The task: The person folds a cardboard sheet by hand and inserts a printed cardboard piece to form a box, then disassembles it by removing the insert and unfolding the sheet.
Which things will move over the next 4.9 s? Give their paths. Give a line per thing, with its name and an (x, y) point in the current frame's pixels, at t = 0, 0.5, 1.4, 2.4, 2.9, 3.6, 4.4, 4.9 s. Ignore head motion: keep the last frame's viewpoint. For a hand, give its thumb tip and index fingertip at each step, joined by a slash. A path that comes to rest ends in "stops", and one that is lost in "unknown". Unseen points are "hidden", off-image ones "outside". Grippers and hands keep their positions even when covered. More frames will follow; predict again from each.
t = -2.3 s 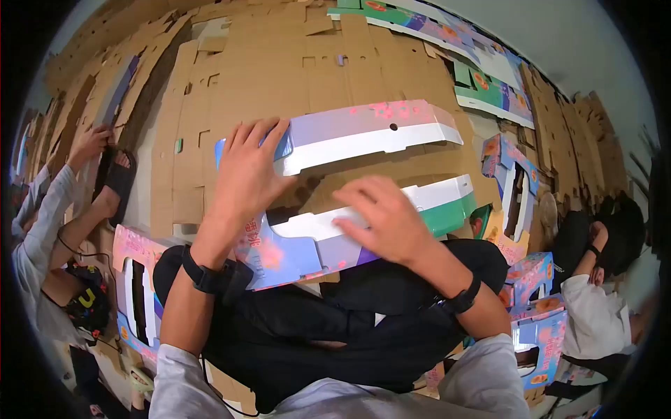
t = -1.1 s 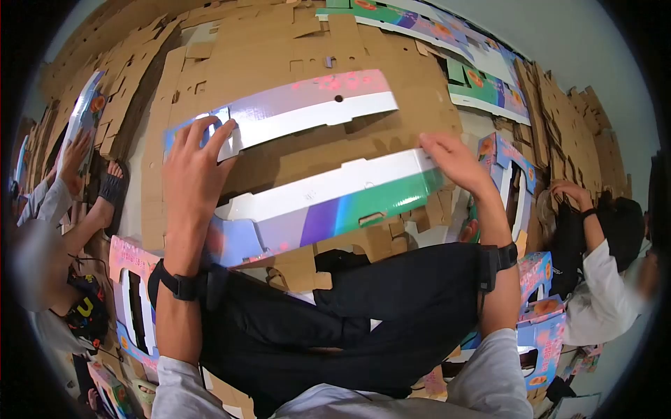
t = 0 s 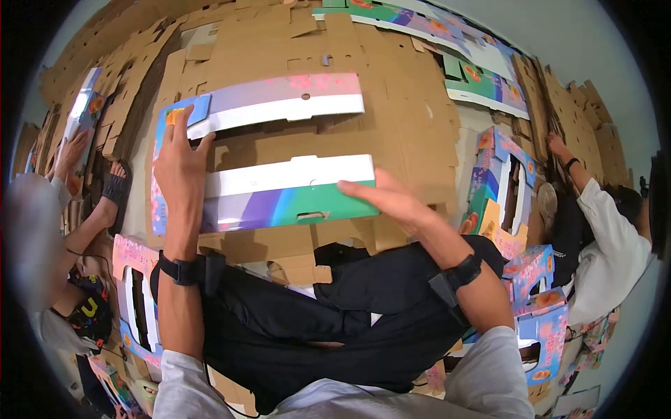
colorful printed cardboard fruit box: (273, 150) (283, 97) (267, 93) (323, 96) (330, 101) (352, 168) (318, 195) (313, 177)
left hand: (202, 131)/(190, 109) (230, 131)/(223, 159) (245, 139)/(211, 124) (243, 186)/(255, 195) (240, 240)/(222, 196) (270, 312)/(266, 280) (267, 288)/(248, 280) (259, 239)/(226, 222)
right hand: (339, 185)/(334, 178) (334, 141)/(329, 134) (381, 124)/(390, 110) (386, 210)/(381, 168) (422, 227)/(410, 187) (420, 297)/(427, 273) (392, 287)/(404, 276) (373, 251)/(388, 238)

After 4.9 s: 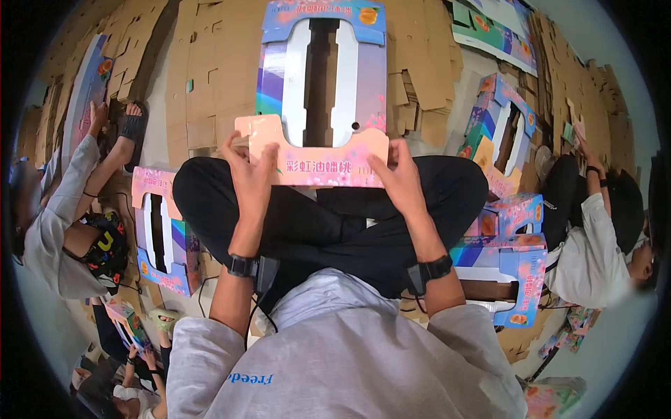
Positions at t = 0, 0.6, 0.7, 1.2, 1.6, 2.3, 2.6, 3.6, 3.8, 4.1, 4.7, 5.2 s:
colorful printed cardboard fruit box: (320, 94) (320, 86) (319, 83) (317, 77) (318, 76) (317, 73) (317, 72) (318, 69) (316, 70) (315, 69) (318, 74) (320, 71)
left hand: (271, 146)/(243, 134) (275, 141)/(251, 124) (280, 139)/(249, 119) (286, 126)/(245, 116) (283, 134)/(245, 115) (286, 121)/(255, 112) (283, 128)/(255, 116) (293, 110)/(247, 92) (301, 110)/(252, 84) (306, 123)/(267, 77) (315, 136)/(276, 92) (317, 116)/(287, 69)
right hand: (368, 158)/(383, 150) (369, 132)/(382, 128) (369, 130)/(381, 125) (367, 135)/(380, 129) (368, 137)/(381, 132) (366, 136)/(378, 131) (365, 137)/(378, 132) (364, 135)/(377, 125) (364, 136)/(377, 125) (362, 134)/(386, 117) (352, 121)/(369, 72) (351, 120)/(364, 76)

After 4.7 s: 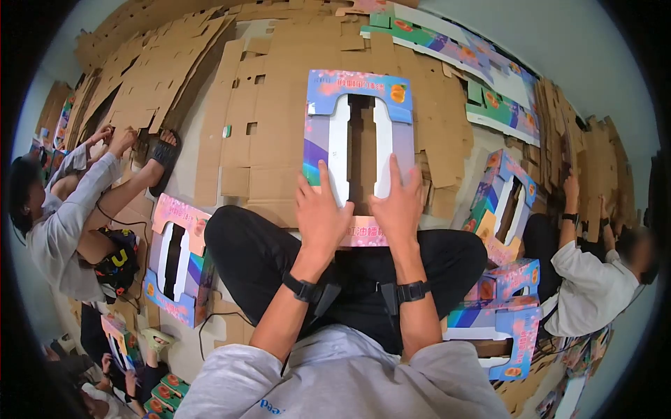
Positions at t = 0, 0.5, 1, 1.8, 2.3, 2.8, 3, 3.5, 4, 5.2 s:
colorful printed cardboard fruit box: (360, 155) (361, 152) (366, 153) (367, 166) (374, 156) (544, 375) (533, 381) hidden hidden hidden
colorful printed cardboard fruit box: (294, 124) (294, 124) (294, 124) (294, 124) (294, 124) (294, 124) (294, 124) (294, 124) (317, 133) (352, 154)
left hand: (345, 206)/(318, 162) (349, 188)/(330, 144) (347, 146)/(325, 111) (296, 175)/(303, 175) (292, 176)/(306, 179) (318, 190)/(320, 189) (319, 196)/(322, 193) (318, 199)/(322, 195) (320, 205)/(324, 198) (296, 194)/(290, 188)
right hand: (377, 195)/(397, 155) (376, 195)/(393, 158) (377, 172)/(399, 147) (403, 183)/(399, 178) (412, 187)/(402, 186) (518, 224)/(502, 187) (453, 202)/(423, 183) (400, 187)/(404, 176) (368, 181)/(372, 173) (413, 201)/(411, 202)

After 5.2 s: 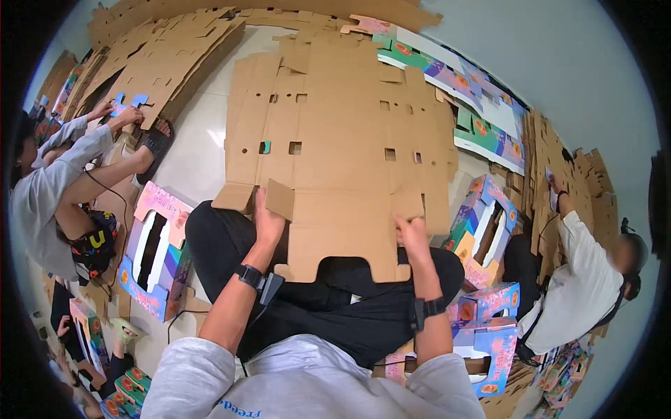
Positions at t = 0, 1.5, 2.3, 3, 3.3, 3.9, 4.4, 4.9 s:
colorful printed cardboard fruit box: (341, 157) (321, 137) (312, 132) (321, 139) (335, 139) (327, 139) (327, 143) (340, 142)
left hand: (280, 198)/(275, 191) (289, 208)/(296, 185) (296, 200)/(296, 189) (291, 202)/(288, 196) (296, 205)/(292, 196) (297, 211)/(294, 202) (296, 208)/(297, 201) (311, 215)/(325, 181)
right hand: (395, 216)/(392, 217) (385, 218)/(386, 204) (428, 204)/(428, 195) (425, 196)/(429, 186) (401, 204)/(417, 200) (383, 206)/(385, 213) (358, 218)/(361, 210) (381, 192)/(404, 167)

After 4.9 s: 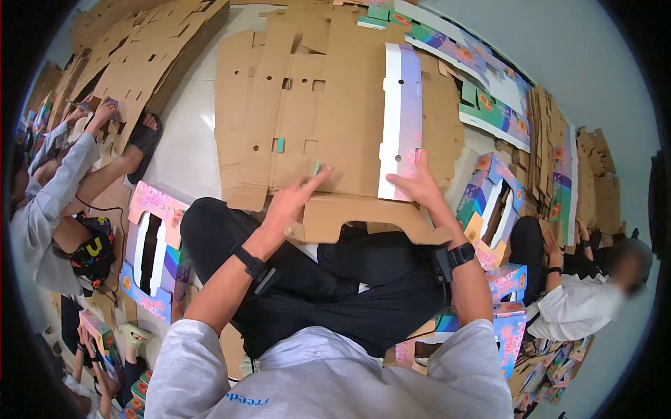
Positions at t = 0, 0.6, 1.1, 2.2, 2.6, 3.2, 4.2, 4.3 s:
colorful printed cardboard fruit box: (346, 131) (346, 125) (348, 118) (357, 125) stops
left hand: (313, 205)/(327, 168) (251, 200)/(258, 176) (265, 154)/(242, 126) (291, 207)/(316, 193) (314, 188)/(301, 180) (309, 169)/(297, 153) (298, 149)/(297, 139) (299, 149)/(298, 138)
right hand: (387, 176)/(411, 146) (389, 173)/(402, 147) (389, 167)/(401, 147) (379, 173)/(394, 155) (396, 175)/(396, 164) (408, 167)/(412, 161) (407, 173)/(409, 165) (405, 172)/(407, 166)

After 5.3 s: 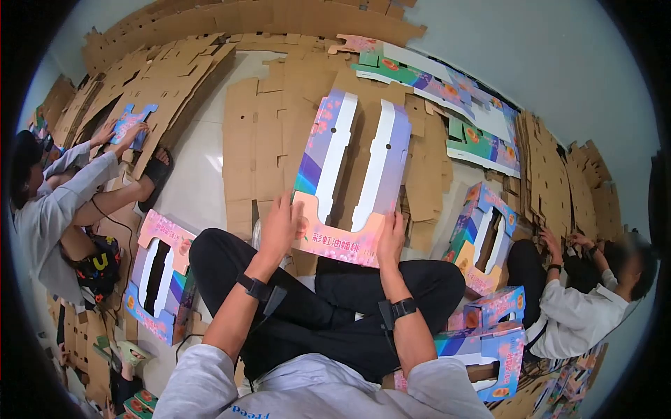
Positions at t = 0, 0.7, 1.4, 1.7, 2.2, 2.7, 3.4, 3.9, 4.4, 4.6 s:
colorful printed cardboard fruit box: (351, 176) (345, 179) (313, 188) (314, 186) (311, 189) (310, 188) (305, 172) (307, 167) (307, 175) (309, 178)
left hand: (300, 205)/(291, 186) (267, 147)/(306, 110) (269, 166)/(267, 132) (247, 174)/(229, 145) (251, 172)/(233, 147) (250, 171)/(234, 147) (242, 166)/(222, 153) (241, 167)/(223, 151) (244, 171)/(232, 146) (247, 171)/(234, 146)
right hand: (390, 211)/(391, 208) (373, 239)/(373, 239) (357, 224)/(367, 218) (358, 208)/(354, 205) (382, 180)/(390, 159) (360, 176)/(356, 170) (410, 217)/(414, 223) (399, 190)/(399, 181) (378, 175)/(388, 168) (381, 167)/(393, 151)

